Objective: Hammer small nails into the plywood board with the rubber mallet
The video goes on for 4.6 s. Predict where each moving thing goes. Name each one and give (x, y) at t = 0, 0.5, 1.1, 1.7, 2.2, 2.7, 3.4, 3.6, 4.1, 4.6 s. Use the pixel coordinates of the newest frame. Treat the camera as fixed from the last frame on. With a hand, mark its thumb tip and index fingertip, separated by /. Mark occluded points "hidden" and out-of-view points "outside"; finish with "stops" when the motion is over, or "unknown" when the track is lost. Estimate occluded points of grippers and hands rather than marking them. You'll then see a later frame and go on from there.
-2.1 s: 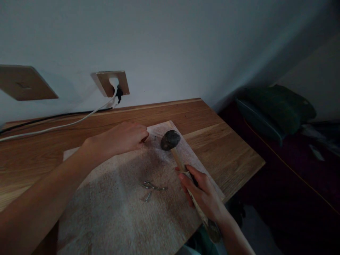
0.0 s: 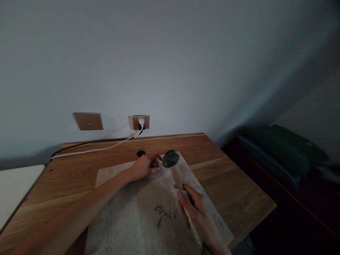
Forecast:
black rubber mallet with wooden handle: (180, 187) (176, 190) (175, 190) (179, 189) (179, 189) (178, 189) (177, 189) (176, 188) (169, 193) (169, 193)
left hand: (159, 170)/(161, 163) (158, 170)/(162, 162) (158, 170)/(162, 162) (156, 182)/(156, 179) (149, 192)/(149, 194) (147, 168)/(149, 171) (149, 170)/(153, 169) (151, 172)/(151, 169) (153, 172)/(156, 163) unknown
right hand: (176, 190)/(174, 194) (172, 191)/(170, 199) (171, 191)/(167, 196) (176, 190)/(173, 200) (175, 189)/(175, 200) (175, 190)/(174, 200) (174, 190)/(173, 201) (173, 191)/(169, 197) (166, 194)/(163, 202) (166, 195)/(165, 206)

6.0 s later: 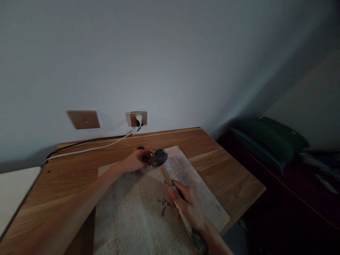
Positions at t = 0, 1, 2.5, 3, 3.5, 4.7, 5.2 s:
black rubber mallet with wooden handle: (170, 184) (181, 181) (181, 181) (180, 182) (169, 185) (164, 186) (190, 190)
left hand: (152, 167)/(155, 159) (154, 196)/(160, 198) (144, 166)/(144, 165) (141, 168)/(144, 167) (143, 168)/(146, 162) (144, 168)/(146, 159) (146, 167)/(145, 162)
right hand: (169, 187)/(169, 200) (179, 181)/(172, 182) (179, 181)/(177, 192) (178, 181)/(175, 191) (166, 185)/(168, 198) (160, 187)/(165, 201) (189, 193)/(186, 197)

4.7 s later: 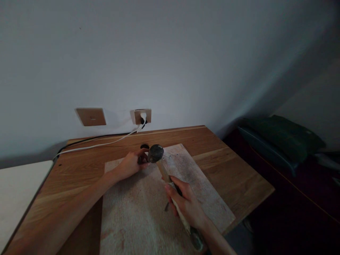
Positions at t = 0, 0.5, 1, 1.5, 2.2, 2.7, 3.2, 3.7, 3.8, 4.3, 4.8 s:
black rubber mallet with wooden handle: (168, 181) (194, 186) (200, 190) (202, 188) (205, 188) (203, 186) (202, 186) (191, 186) (187, 184) (169, 179) (169, 179)
left hand: (147, 164)/(150, 155) (150, 163)/(149, 159) (170, 198)/(179, 191) (166, 193)/(173, 194) (144, 163)/(148, 164) (139, 160)/(141, 160) (141, 165)/(144, 165) (140, 166)/(143, 166) (140, 166)/(144, 165) (139, 168)/(145, 157) (139, 167)/(145, 158)
right hand: (163, 182)/(168, 196) (192, 189)/(189, 194) (200, 197)/(195, 184) (210, 191)/(206, 176) (235, 160)/(204, 162) (192, 181)/(190, 180) (189, 178)/(189, 183) (178, 178)/(185, 186) (173, 176)/(180, 184) (155, 169)/(158, 175) (154, 169)/(158, 175)

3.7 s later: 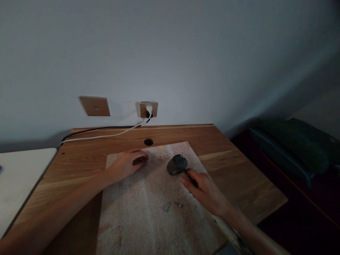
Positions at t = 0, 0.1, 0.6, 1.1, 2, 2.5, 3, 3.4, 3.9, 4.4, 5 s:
black rubber mallet with wooden handle: (197, 188) (193, 186) (173, 179) (172, 179) (193, 190) (195, 190) (195, 191) (195, 191) (195, 191) (195, 191) (186, 188)
small metal nail: (168, 207) (168, 207) (168, 207) (168, 207) (168, 207) (168, 207) (150, 179) (139, 162) stops
left hand: (143, 162)/(146, 162) (143, 161)/(146, 160) (141, 163)/(149, 152) (141, 163)/(148, 153) (168, 209)/(171, 209) (156, 194)/(163, 194) unknown
right hand: (182, 178)/(189, 187) (177, 176)/(184, 185) (158, 167)/(161, 173) (158, 166)/(161, 172) (180, 181)/(182, 189) (181, 180)/(182, 186) (181, 180)/(184, 188) (181, 180)/(185, 189) (181, 180)/(184, 188) (181, 179)/(182, 186) (170, 179)/(179, 190)

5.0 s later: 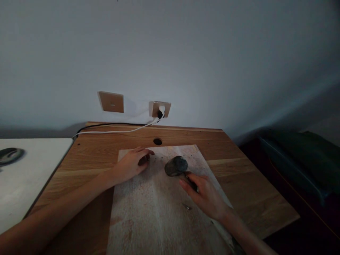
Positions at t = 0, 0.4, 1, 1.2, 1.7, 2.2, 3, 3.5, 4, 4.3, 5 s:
black rubber mallet with wooden handle: (197, 191) (178, 179) (177, 179) (192, 185) (205, 196) (200, 194) (196, 191) (167, 179) (167, 181) (194, 197) (195, 198)
small metal nail: (188, 207) (188, 207) (188, 207) (188, 207) (161, 181) (141, 160) stops
left hand: (145, 161)/(152, 157) (144, 162)/(152, 154) (145, 162)/(152, 152) (146, 162)/(152, 153) (195, 224)/(192, 217) (138, 160)/(140, 161) (140, 162)/(140, 161) (136, 162)/(141, 152) (136, 163)/(142, 154) (139, 163)/(141, 156) (107, 182)/(127, 151)
right hand: (180, 179)/(188, 191) (162, 166)/(165, 173) (162, 167)/(164, 171) (176, 172)/(177, 177) (192, 184)/(193, 192) (188, 183)/(188, 188) (180, 180)/(182, 187) (151, 167)/(154, 171) (152, 172)/(156, 176) (183, 179)/(180, 188) (216, 234)/(209, 215)

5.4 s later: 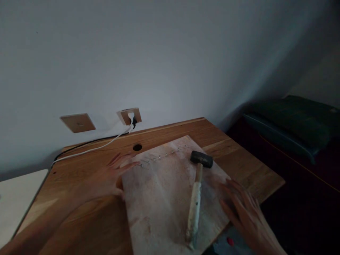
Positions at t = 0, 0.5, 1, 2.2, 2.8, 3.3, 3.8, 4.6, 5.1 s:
black rubber mallet with wooden handle: (198, 183) (237, 160) (236, 160) (186, 186) (181, 191) stops
square plywood board: (172, 186) (215, 169) (215, 168) (167, 190) (157, 194) stops
left hand: (128, 194)/(139, 165) (165, 165)/(167, 162) (171, 148)/(173, 142) (137, 152)/(138, 151) (138, 163)/(140, 159) (137, 164)/(137, 162) (132, 165)/(133, 162) stops
right hand: (224, 202)/(221, 186) (274, 196)/(276, 186) (270, 170)/(269, 165) (198, 150)/(198, 150) (164, 145)/(165, 140) (151, 155)/(154, 156) stops

